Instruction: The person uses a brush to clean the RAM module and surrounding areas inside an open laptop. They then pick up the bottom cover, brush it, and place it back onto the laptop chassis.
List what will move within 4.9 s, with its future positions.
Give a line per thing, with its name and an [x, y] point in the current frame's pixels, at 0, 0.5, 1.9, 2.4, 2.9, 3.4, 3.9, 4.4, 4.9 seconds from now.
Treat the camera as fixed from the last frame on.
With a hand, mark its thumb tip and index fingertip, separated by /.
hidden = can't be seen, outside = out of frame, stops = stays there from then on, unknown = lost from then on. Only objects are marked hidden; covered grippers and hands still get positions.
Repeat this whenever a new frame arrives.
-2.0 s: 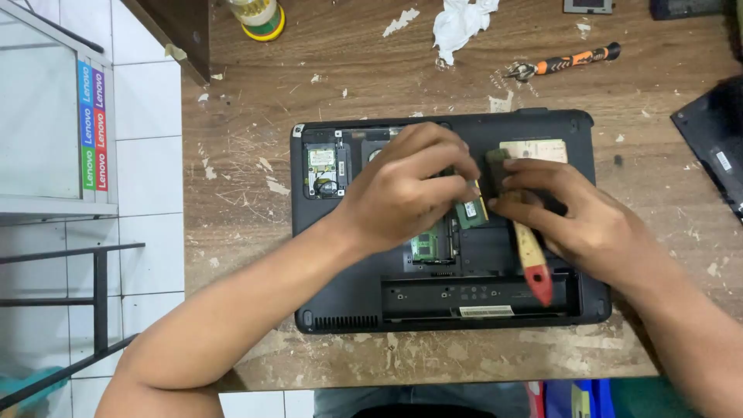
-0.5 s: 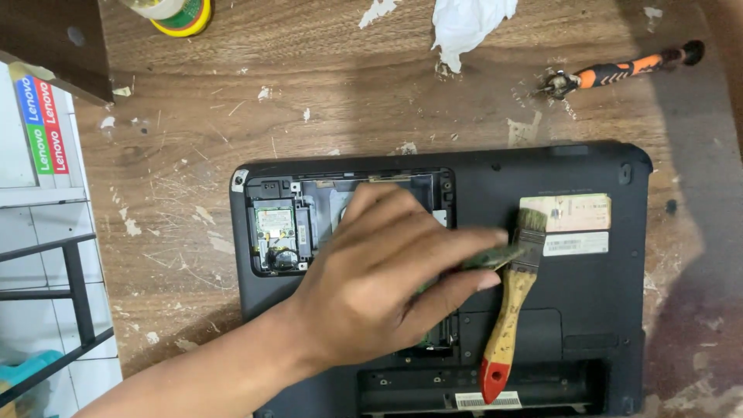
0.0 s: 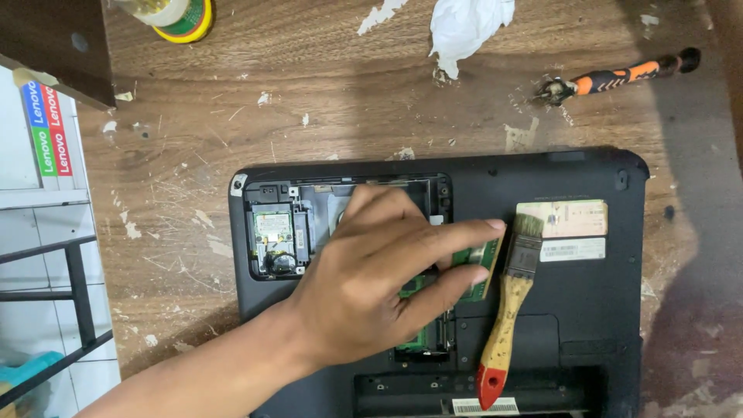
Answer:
wooden paintbrush with red-tipped handle: [511, 308] [511, 308] [697, 402] [715, 385] [688, 374] [642, 373] [707, 361] [717, 390] [685, 360]
green RAM module: [478, 265] [478, 258] [496, 297] [493, 299] [486, 297] [487, 297] [501, 288] [489, 299] [469, 323]
left hand: [481, 268]/[492, 230] [482, 273]/[489, 226] [490, 315]/[511, 265] [490, 319]/[516, 262] [486, 312]/[505, 249] [485, 313]/[502, 254] [481, 291]/[500, 236] [482, 301]/[494, 266] [476, 320]/[497, 272]

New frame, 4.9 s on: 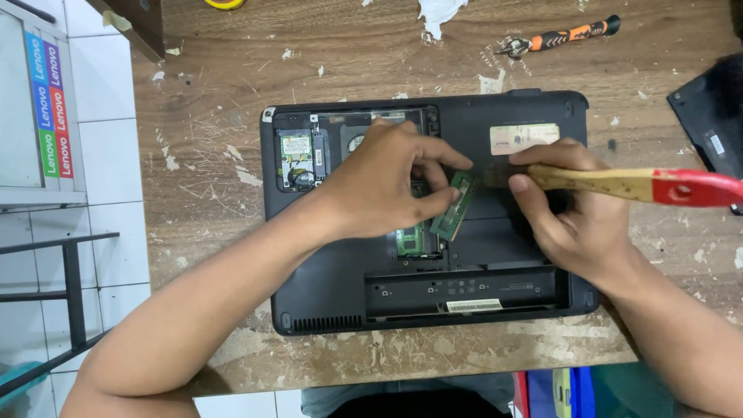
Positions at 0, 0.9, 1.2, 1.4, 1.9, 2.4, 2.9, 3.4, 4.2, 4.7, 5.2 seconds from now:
wooden paintbrush with red-tipped handle: [606, 182] [590, 187] [589, 193] [575, 210] [570, 221] [563, 221] [561, 222] [541, 211] [536, 201] [536, 202] [531, 197]
green RAM module: [455, 206] [452, 208] [451, 207] [451, 207] [451, 206] [449, 207] [450, 208] [443, 131] [408, 220] [416, 224] [421, 223]
left hand: [460, 197]/[475, 164] [459, 205]/[460, 156] [458, 202]/[458, 157] [459, 202]/[459, 158] [459, 202]/[458, 161] [459, 203]/[459, 163] [459, 201]/[457, 162] [431, 128]/[451, 78] [406, 221]/[411, 191] [410, 217]/[409, 191] [417, 221]/[418, 189]
right hand: [511, 181]/[519, 159] [500, 187]/[497, 173] [497, 193]/[496, 178] [491, 199]/[488, 185] [487, 210]/[480, 192] [485, 213]/[480, 196] [484, 211]/[481, 192] [512, 188]/[493, 168] [529, 174]/[520, 172] stops

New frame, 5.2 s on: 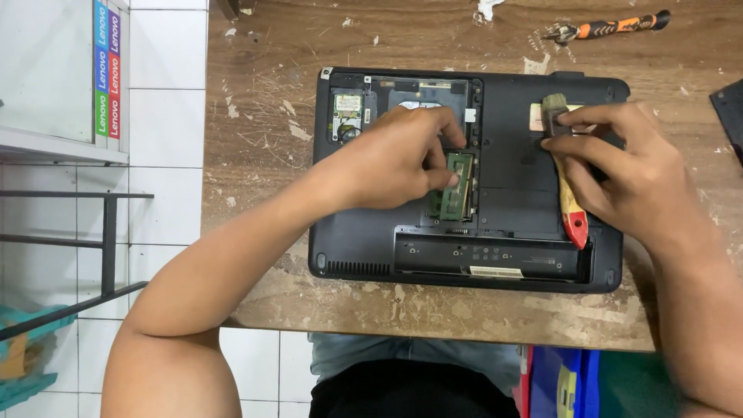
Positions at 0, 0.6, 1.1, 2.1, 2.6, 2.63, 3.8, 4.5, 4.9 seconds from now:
green RAM module: [456, 186] [458, 187] [483, 174] [473, 193] [469, 201] [469, 201] [464, 186] stops
left hand: [454, 182]/[457, 154] [458, 183]/[458, 158] [456, 162]/[441, 170] [458, 196]/[424, 207] [445, 197]/[423, 200] [442, 198]/[424, 198] [458, 191]/[444, 188] [431, 165]/[434, 179] [444, 174]/[438, 178]

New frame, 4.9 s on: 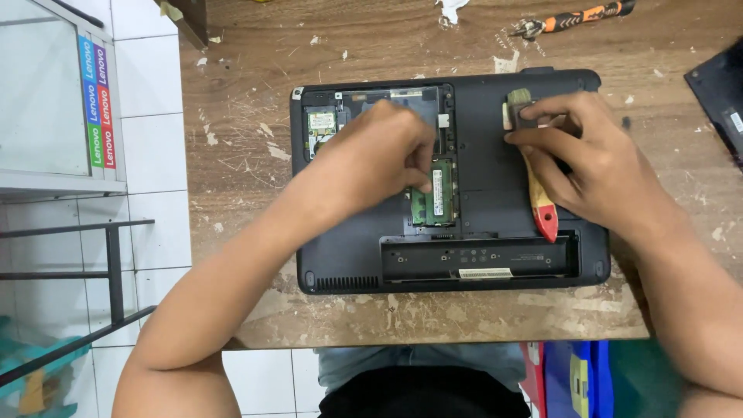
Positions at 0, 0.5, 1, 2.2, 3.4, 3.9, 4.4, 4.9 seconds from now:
wooden paintbrush with red-tipped handle: [533, 168] [528, 167] [525, 177] [461, 164] [471, 189] [477, 178] [479, 182] [467, 209]
left hand: [420, 181]/[413, 186] [415, 135]/[411, 132] [418, 138]/[412, 136] [419, 138]/[410, 146] [420, 142]/[414, 142] [423, 145]/[418, 148] [423, 148]/[419, 150] [421, 142]/[419, 144]
right hand: [528, 143]/[516, 135] [573, 149]/[524, 144] [472, 209]/[479, 192] [430, 195]/[425, 177] [441, 211]/[429, 189] [443, 197]/[435, 177] [443, 206]/[433, 184] [431, 234]/[421, 203]

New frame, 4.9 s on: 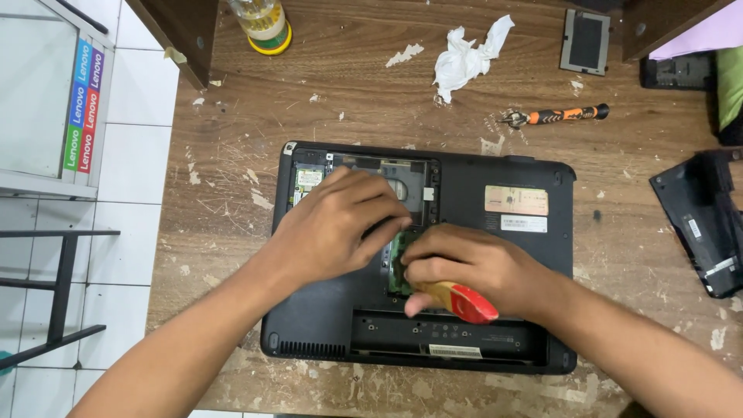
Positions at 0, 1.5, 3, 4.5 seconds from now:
wooden paintbrush with red-tipped handle: [443, 295] [458, 255] [444, 298] [471, 248]
left hand: [405, 219]/[404, 220] [404, 210]/[402, 215] [390, 186]/[396, 189] [394, 193]/[401, 194]
right hand: [405, 314]/[399, 282] [422, 267]/[426, 260] [409, 312]/[395, 290] [428, 253]/[429, 247]

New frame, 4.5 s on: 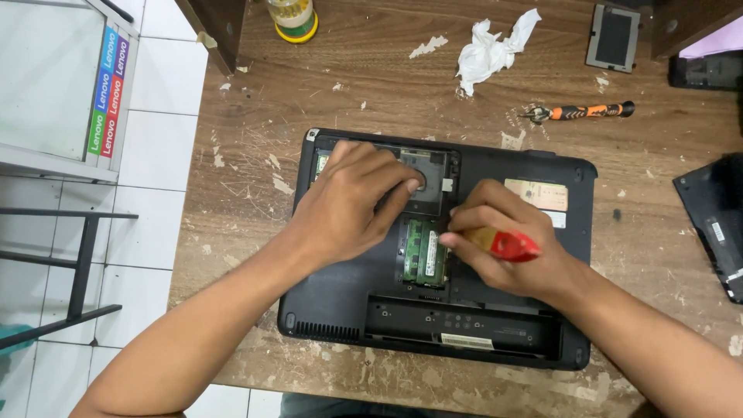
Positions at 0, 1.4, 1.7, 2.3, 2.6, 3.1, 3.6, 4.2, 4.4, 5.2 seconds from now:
wooden paintbrush with red-tipped handle: [488, 239] [471, 269] [475, 268] [471, 296] [468, 287] [505, 218] [480, 247] [473, 270] [484, 241] [479, 255]
right hand: [445, 243]/[445, 237] [437, 277]/[442, 272] [438, 289]/[446, 289] [434, 291]/[447, 291] [438, 282]/[444, 278] [461, 211]/[467, 213] [432, 250]/[430, 243] [427, 283]/[424, 273] [435, 249]/[431, 238] [430, 255]/[423, 245]

